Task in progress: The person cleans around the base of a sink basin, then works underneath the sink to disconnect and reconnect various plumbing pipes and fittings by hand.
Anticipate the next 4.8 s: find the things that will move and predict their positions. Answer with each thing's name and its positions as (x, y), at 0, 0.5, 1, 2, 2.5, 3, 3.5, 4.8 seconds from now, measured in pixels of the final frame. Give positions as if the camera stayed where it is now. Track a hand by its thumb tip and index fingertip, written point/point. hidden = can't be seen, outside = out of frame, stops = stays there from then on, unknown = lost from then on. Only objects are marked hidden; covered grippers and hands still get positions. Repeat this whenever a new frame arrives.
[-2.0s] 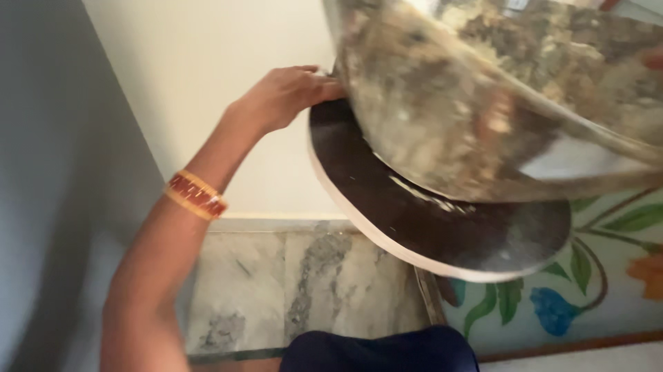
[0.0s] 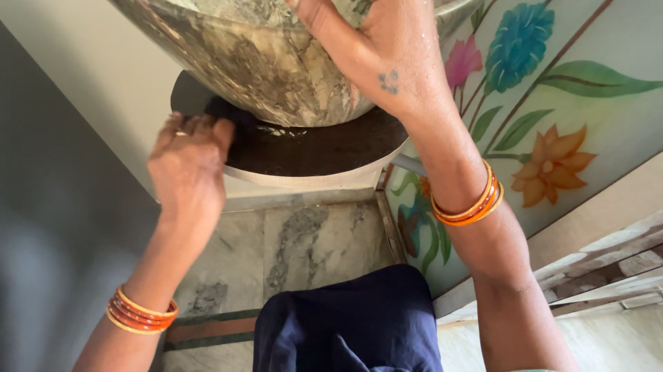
dark cleaning cloth: (230, 116) (352, 139) (309, 139) (309, 139) (309, 139) (309, 139) (309, 139) (272, 129)
left hand: (218, 130)/(219, 136) (404, 161)/(396, 148) (224, 121)/(249, 106) (195, 143)/(236, 125) (203, 104)/(232, 110) (205, 116)/(240, 111) (206, 129)/(244, 113) (212, 118)/(243, 108)

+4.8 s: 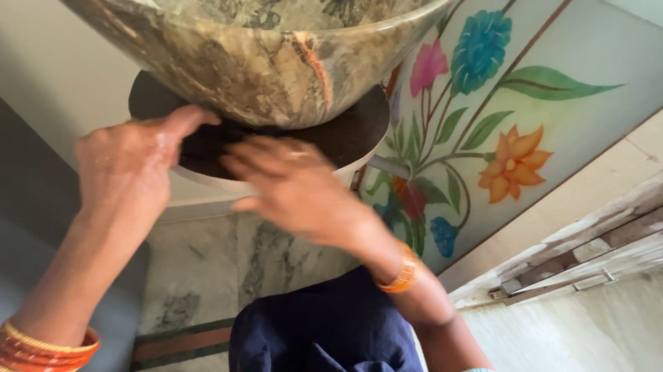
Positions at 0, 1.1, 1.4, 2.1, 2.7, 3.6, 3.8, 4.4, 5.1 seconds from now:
dark cleaning cloth: (236, 139) (367, 118) (370, 118) (372, 238) (359, 255) (318, 180) hidden hidden hidden
left hand: (173, 132)/(206, 119) (216, 145)/(260, 143) (217, 145)/(257, 143) (234, 158)/(256, 152) (312, 274)/(334, 240) (259, 286)/(288, 246) (244, 307)/(283, 258) (245, 141)/(277, 129) (278, 153)/(285, 150)
right hand: (237, 209)/(235, 158) (379, 101)/(388, 106) (356, 123)/(368, 108) (427, 208)/(398, 195) (400, 254)/(403, 245) (314, 172)/(322, 155) (300, 145)/(304, 135) (295, 126)/(298, 113) (295, 137)/(300, 121)

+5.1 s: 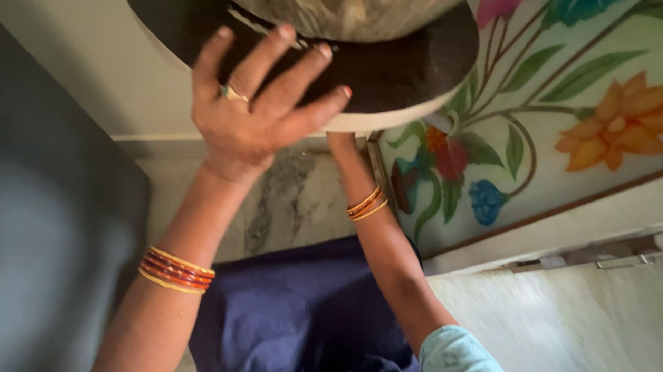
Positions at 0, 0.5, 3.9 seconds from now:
left hand: (318, 98)/(331, 94) (323, 102)/(334, 103) (242, 168)/(263, 139)
right hand: (319, 87)/(327, 68) (327, 75)/(340, 55) (283, 92)/(292, 71)

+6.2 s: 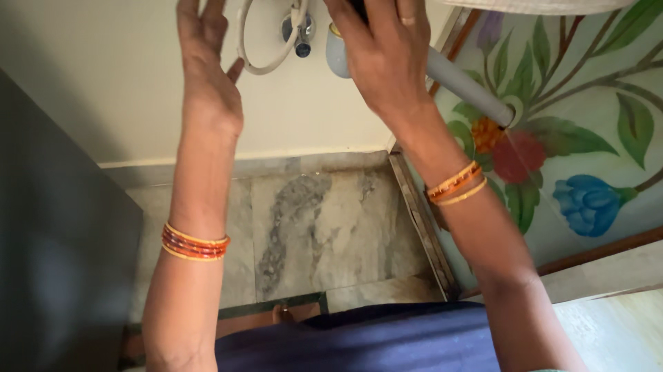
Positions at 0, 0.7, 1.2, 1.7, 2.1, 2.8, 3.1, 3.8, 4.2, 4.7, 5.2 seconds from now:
dark cleaning cloth: (358, 9) (386, 21) (404, 29) (320, 17) (342, 34) (373, 42) (433, 39) (347, 44) (399, 58) (373, 46) (376, 84)
left hand: (180, 16)/outside (295, 77)/(323, 25) (300, 80)/(325, 26) (306, 80)/(324, 47) (314, 79)/(336, 42) (313, 69)/(322, 25) (305, 66)/(313, 26) (296, 64)/(292, 23) (306, 67)/(318, 24) (302, 77)/(324, 35) (305, 75)/(328, 36)
right hand: (354, 12)/outside (428, 19)/(418, 4) outside/(395, 9) (292, 28)/(314, 23) (360, 14)/(377, 7) (368, 53)/(369, 26) (406, 23)/(411, 24) (336, 68)/(325, 43) (404, 61)/(396, 31) (380, 53)/(376, 27) (376, 92)/(374, 59)

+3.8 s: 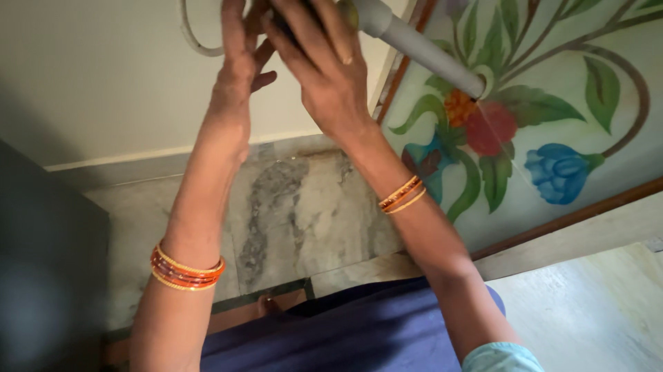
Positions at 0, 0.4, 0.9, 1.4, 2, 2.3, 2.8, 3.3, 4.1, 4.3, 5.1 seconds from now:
dark cleaning cloth: (300, 21) (362, 32) (332, 20) (338, 64) (346, 58) (328, 49) (379, 17) (350, 27) (256, 50) (236, 38) (219, 77)
left hand: (240, 49)/outside (250, 53)/outside (248, 64)/(270, 12) (255, 61)/(275, 13) (213, 34)/outside (209, 33)/outside (227, 41)/outside (129, 15)/outside (179, 56)/(190, 15) (180, 45)/(187, 8) (171, 46)/(191, 11)
right hand: (292, 50)/(273, 21) (368, 35)/(355, 1) (341, 28)/outside (340, 73)/(332, 36) (353, 88)/(332, 59) (337, 62)/(321, 25) (361, 30)/(352, 11) (362, 36)/(349, 8) (259, 66)/(256, 29) (251, 56)/(237, 13) (241, 94)/(221, 60)

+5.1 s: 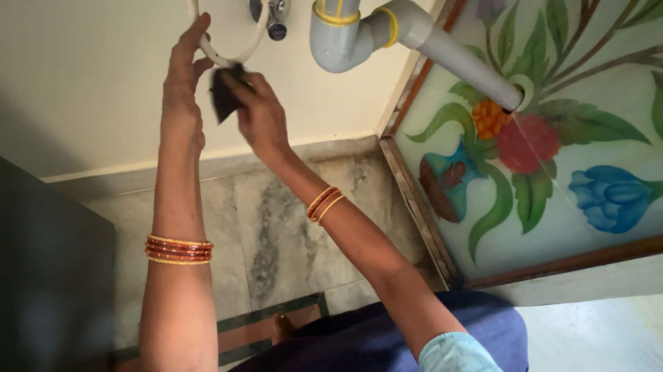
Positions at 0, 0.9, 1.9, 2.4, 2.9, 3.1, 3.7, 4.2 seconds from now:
dark cleaning cloth: (227, 91) (236, 50) (235, 55) (234, 57) (235, 64) (234, 56) stops
left hand: (179, 63)/(200, 22) (198, 57)/(210, 22) (191, 59)/(212, 21) (185, 51)/(212, 23) (190, 51)/(206, 18) (190, 48)/(210, 19) (194, 65)/(207, 22) (187, 54)/(203, 18)
right hand: (250, 109)/(229, 73) (224, 57)/(230, 45) (224, 54)/(226, 53) (226, 56)/(226, 55) (223, 56)/(222, 48) (226, 59)/(230, 48) (222, 55)/(224, 56) (224, 57)/(222, 43)

